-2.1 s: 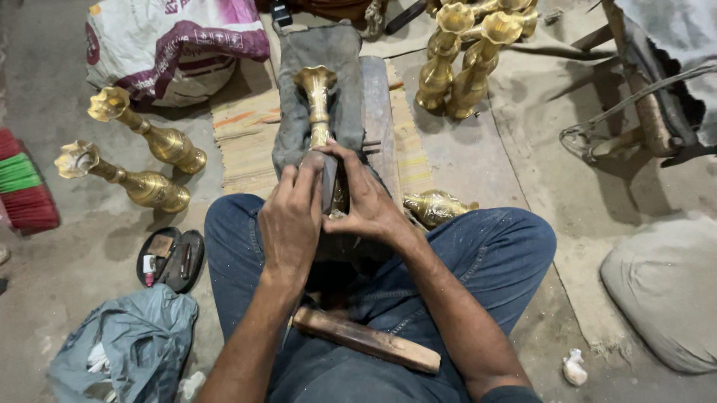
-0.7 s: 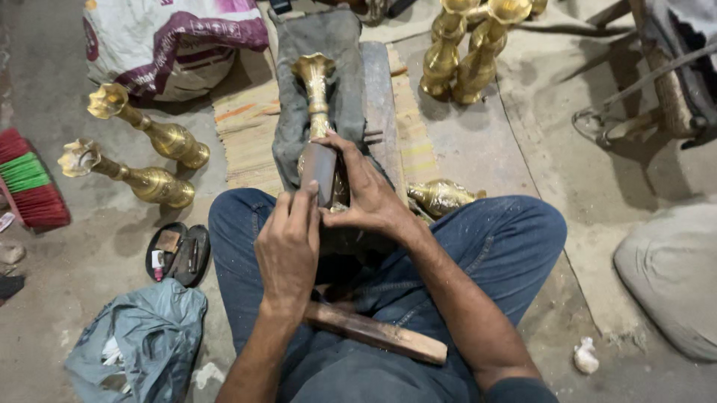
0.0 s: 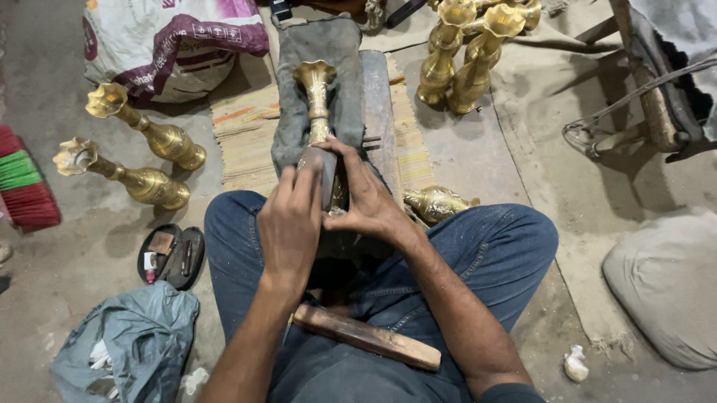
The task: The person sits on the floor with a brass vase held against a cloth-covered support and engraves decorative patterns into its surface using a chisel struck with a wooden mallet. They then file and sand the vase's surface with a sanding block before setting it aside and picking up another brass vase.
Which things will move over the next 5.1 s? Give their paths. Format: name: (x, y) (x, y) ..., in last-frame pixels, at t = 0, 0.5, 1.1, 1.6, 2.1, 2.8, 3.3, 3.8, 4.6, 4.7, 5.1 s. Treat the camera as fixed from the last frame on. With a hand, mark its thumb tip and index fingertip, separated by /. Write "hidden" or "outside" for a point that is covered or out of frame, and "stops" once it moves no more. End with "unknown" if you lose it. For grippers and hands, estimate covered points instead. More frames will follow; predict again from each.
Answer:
left hand: (317, 186)/(317, 164) (314, 199)/(313, 178) (316, 192)/(314, 172) (316, 182)/(313, 159) (318, 178)/(313, 156) (319, 177)/(314, 164) (314, 204)/(305, 183) (323, 210)/(323, 201) (332, 211)/(330, 198) stops
right hand: (317, 224)/(329, 140) (316, 222)/(329, 141) (316, 225)/(329, 141) (317, 224)/(330, 139) (317, 221)/(329, 139) (317, 224)/(328, 142) (318, 224)/(323, 134) (340, 207)/(334, 194) stops

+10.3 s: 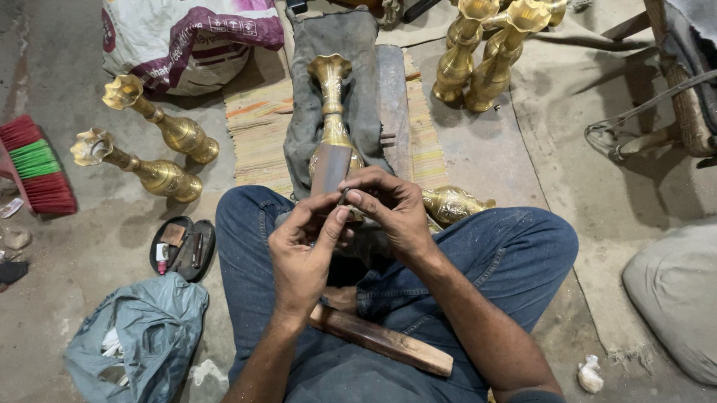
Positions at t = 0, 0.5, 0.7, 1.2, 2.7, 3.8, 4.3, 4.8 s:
left hand: (342, 215)/(341, 197) (343, 213)/(336, 196) (345, 214)/(340, 198) (340, 211)/(340, 196) (323, 199)/(324, 184) (318, 200)/(316, 185) (317, 186)/(317, 172) (322, 179)/(322, 164)
right hand: (354, 199)/(348, 188) (352, 200)/(346, 189) (354, 196)/(349, 193) (353, 199)/(348, 189) (344, 195)/(347, 168) (318, 216)/(335, 140) (319, 216)/(337, 139) (320, 217)/(344, 135)

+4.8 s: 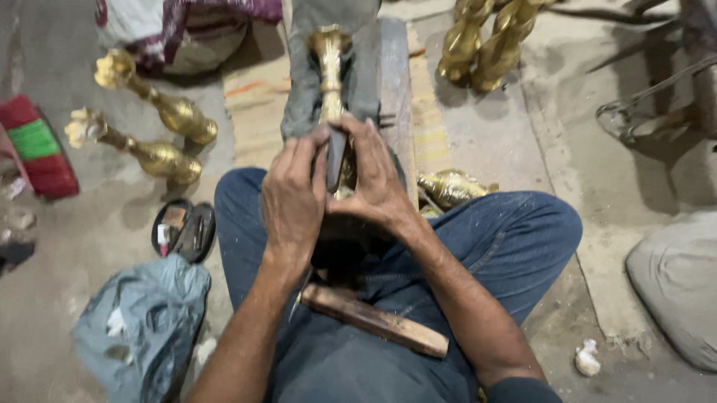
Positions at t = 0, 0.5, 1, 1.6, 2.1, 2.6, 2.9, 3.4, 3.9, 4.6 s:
left hand: (321, 162)/(321, 146) (320, 167)/(318, 150) (320, 160)/(315, 151) (320, 162)/(318, 149) (321, 160)/(317, 152) (325, 155)/(320, 141) (326, 158)/(322, 145) (326, 161)/(321, 154) (328, 155)/(321, 148) (329, 170)/(320, 166)

